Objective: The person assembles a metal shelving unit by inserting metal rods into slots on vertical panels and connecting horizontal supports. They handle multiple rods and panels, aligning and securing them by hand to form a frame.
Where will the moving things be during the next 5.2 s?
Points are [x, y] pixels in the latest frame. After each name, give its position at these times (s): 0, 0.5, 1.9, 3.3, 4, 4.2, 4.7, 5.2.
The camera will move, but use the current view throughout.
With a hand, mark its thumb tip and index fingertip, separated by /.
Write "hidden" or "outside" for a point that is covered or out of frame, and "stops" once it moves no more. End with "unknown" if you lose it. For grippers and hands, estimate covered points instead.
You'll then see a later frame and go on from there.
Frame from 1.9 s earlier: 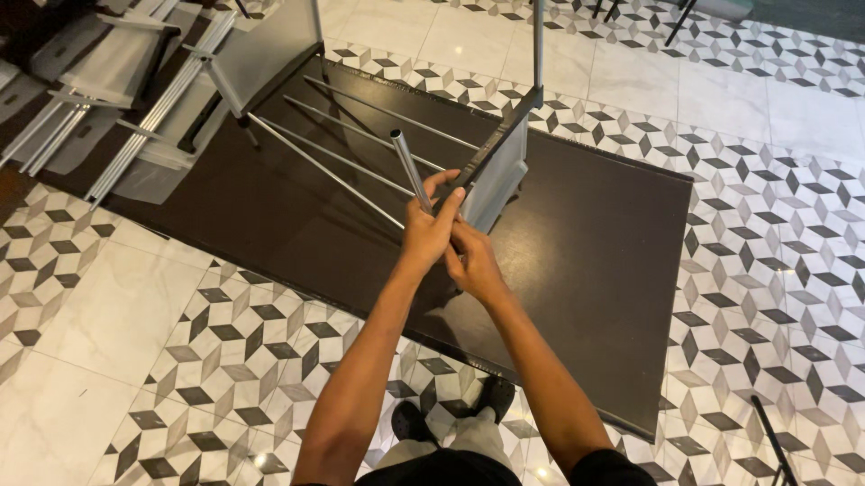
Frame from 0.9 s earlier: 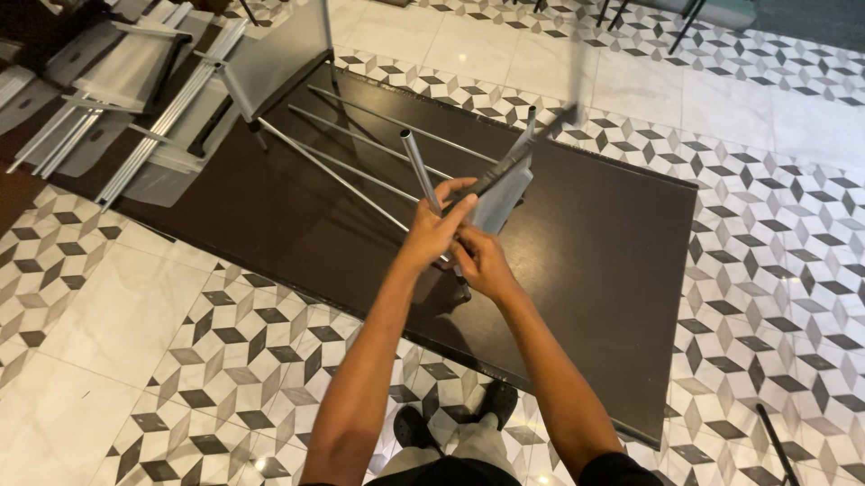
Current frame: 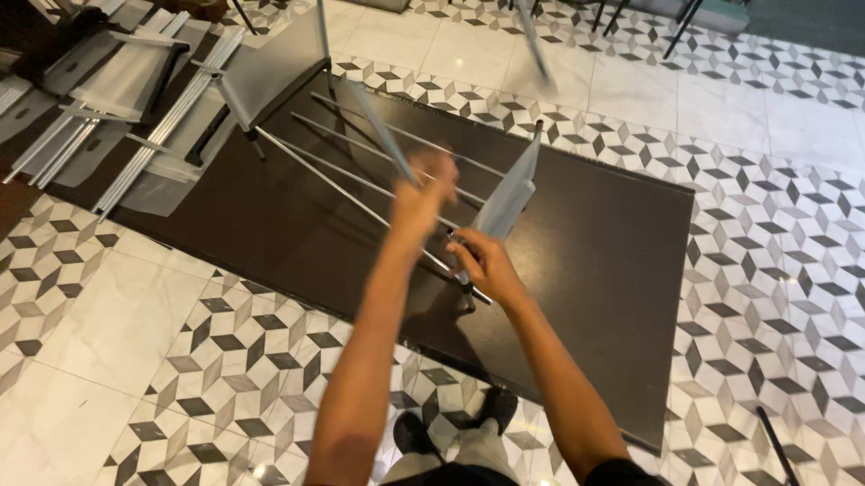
black bracket with two short metal tubes: [484, 132] [474, 129] [413, 239] [273, 151] [209, 81] [166, 50] [93, 23] [181, 89]
translucent side panel with three long rods attached: [508, 196] [519, 192] [520, 211] stops
left hand: [453, 156]/[450, 155] [449, 176]/[444, 160] [400, 281]/[406, 265] [209, 224]/[178, 203] [180, 174]/[148, 154] [147, 155]/[119, 136] [86, 122]/[59, 98] [106, 134]/[112, 123]
right hand: [448, 247]/[446, 243] [458, 239]/[458, 227] [426, 282]/[432, 260] [306, 207]/[328, 192] [257, 146]/[277, 132] [222, 127]/[241, 109] [162, 105]/[184, 87] [203, 134]/[230, 127]

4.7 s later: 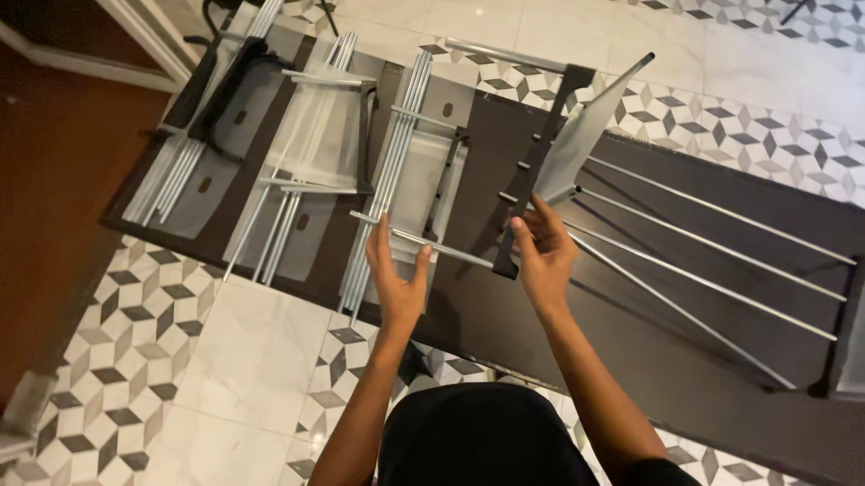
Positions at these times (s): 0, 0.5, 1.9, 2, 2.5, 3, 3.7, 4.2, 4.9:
black bracket with two short metal tubes: [541, 165] [479, 179] [443, 182] [443, 180] [441, 180] [440, 179] [434, 175] stops
translucent side panel with metal legs: [581, 139] [581, 139] [581, 139] [581, 139] [581, 139] [581, 139] [581, 139] [581, 139] [583, 168]
left hand: [427, 248]/[388, 218] [393, 239]/[393, 222] [373, 217]/[375, 210] [373, 217]/[375, 210] [374, 217]/[376, 209] [373, 219]/[375, 209] [446, 240]/[446, 208] [516, 220]/[499, 171] [555, 238]/[542, 215]
right hand: [518, 223]/[533, 196] [463, 216]/[479, 201] [433, 203]/[444, 197] [433, 201]/[443, 195] [431, 199]/[442, 193] [432, 200]/[444, 191] [474, 233]/[482, 224] [582, 288]/[591, 283] [708, 327]/[715, 323]

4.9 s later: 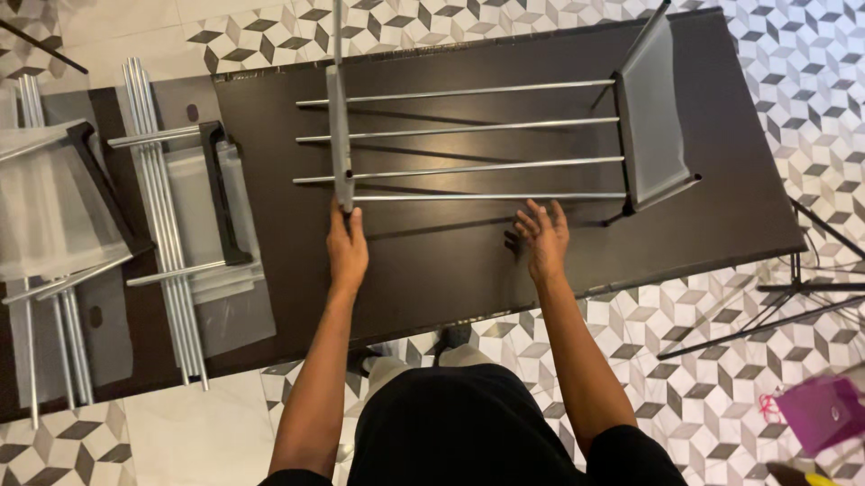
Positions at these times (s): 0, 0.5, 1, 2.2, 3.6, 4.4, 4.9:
translucent side panel with metal legs: [339, 128] [316, 130] [304, 125] [402, 135] [439, 141] [421, 146] [400, 138]
long silver metal rod: [487, 197] [487, 197] [480, 201] [565, 177] [591, 185] [585, 202] [573, 191]
left hand: [356, 210]/[337, 191] [337, 219]/[313, 207] [333, 206]/[322, 197] [428, 219]/[420, 210] [451, 222]/[420, 199] [428, 224]/[400, 203] [420, 228]/[391, 204]
right hand: [543, 209]/[554, 199] [517, 204]/[527, 190] [483, 190]/[497, 164] [565, 174]/[582, 147] [472, 219]/[466, 206] [435, 230]/[436, 221] [424, 234]/[418, 224]

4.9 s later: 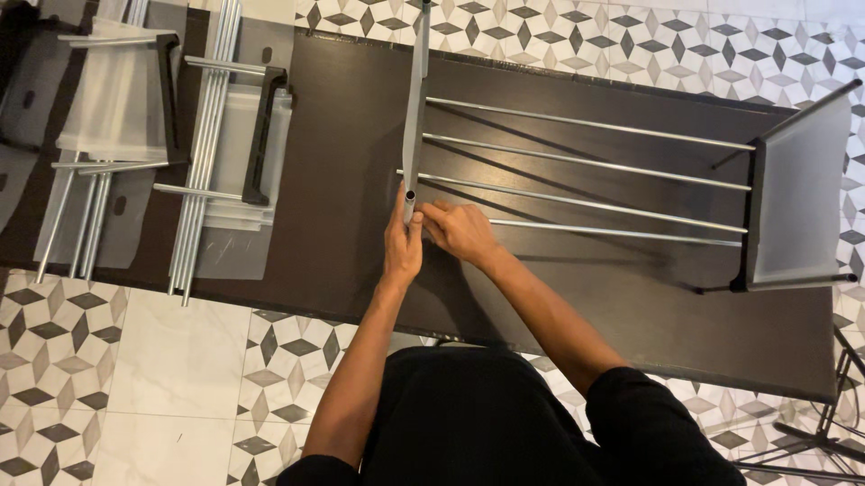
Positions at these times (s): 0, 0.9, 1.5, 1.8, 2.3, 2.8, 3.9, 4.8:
translucent side panel with metal legs: [415, 115] [415, 128] [412, 109] [409, 110] [413, 120] [406, 110] [384, 109] [330, 127]
long silver metal rod: [581, 229] [576, 233] [580, 227] [572, 217] [571, 218] [567, 228] [562, 231] [561, 234]
left hand: [417, 213]/[401, 182] [416, 212]/[398, 182] [414, 211]/[396, 182] [415, 211]/[397, 181] [409, 209]/[400, 175] [403, 210]/[393, 178] [399, 210]/[395, 202] [366, 210]/[356, 193]

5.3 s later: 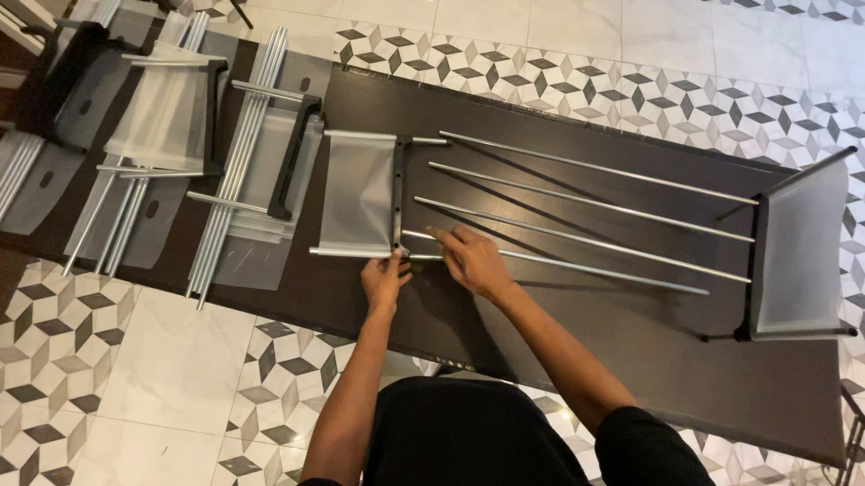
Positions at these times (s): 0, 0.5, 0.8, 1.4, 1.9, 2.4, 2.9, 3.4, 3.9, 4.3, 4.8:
long silver metal rod: [556, 262] [518, 245] [507, 240] [473, 208] [488, 186] [450, 204] [453, 194] [486, 160] [520, 191] [519, 202] [493, 203]
translucent side panel with three long rods attached: [800, 254] [800, 254] [800, 254] [800, 254] [800, 254] [800, 254] [843, 250] outside outside [843, 156] [819, 152]
left hand: [396, 252]/[397, 254] [452, 273]/[449, 258] [472, 245]/[467, 228] [440, 187]/[446, 184] [478, 259]/[465, 237] [454, 265]/[448, 246] [444, 257]/[440, 241] [447, 240]/[446, 224] [465, 252]/[464, 237] [465, 258]/[465, 242] [467, 263]/[459, 238]
right hand: [443, 250]/[430, 227] [414, 239]/[399, 217] [417, 229]/[397, 203] [488, 265]/[483, 256] [477, 227]/[479, 222] [517, 224]/[534, 208] [550, 239]/[553, 233] [589, 260]/[590, 256] [639, 284]/[674, 282] [630, 305]/[653, 298] [621, 316]/[670, 312]

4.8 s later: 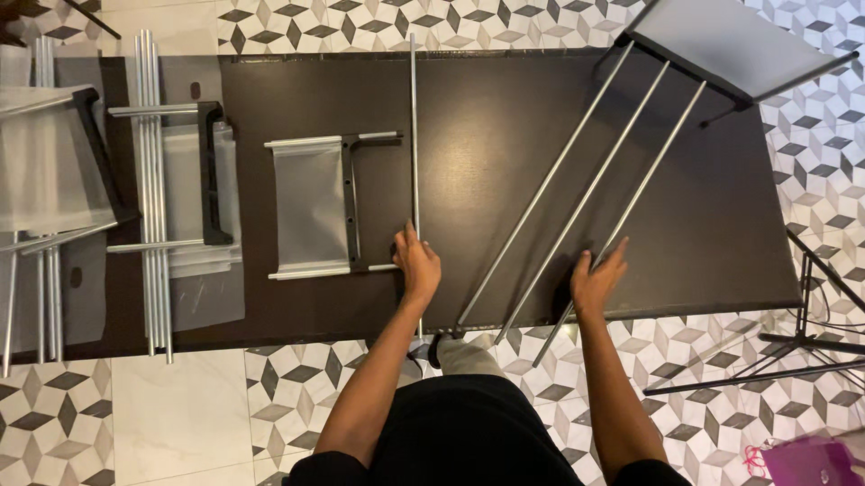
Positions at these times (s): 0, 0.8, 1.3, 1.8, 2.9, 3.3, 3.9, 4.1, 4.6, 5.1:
translucent side panel with metal legs: [312, 207] [305, 206] [302, 207] [297, 211] [311, 165] [345, 196] [365, 176] [346, 184] [352, 188] [383, 213]
long silver metal rod: [416, 186] [352, 209] [299, 237] [254, 270] stops
translucent side panel with three long rods attached: [730, 43] [671, 60] stops
left hand: [425, 243]/[409, 220] [355, 271]/[340, 255] [344, 276]/[327, 258] [340, 280]/[306, 263] [226, 232]/[228, 218] [257, 234]/[268, 226] [368, 258]/[360, 248] [368, 248]/[377, 259] [365, 253]/[363, 267] [361, 279]/[347, 276]
right hand: [585, 252]/[630, 236] [424, 269]/[424, 246] [407, 269]/[411, 244] [364, 280]/[361, 267] [393, 177]/[422, 146] [439, 206]/[453, 192] [428, 228]/[421, 228] [413, 238]/[407, 238] [425, 232]/[421, 233] [423, 183]/[428, 180]

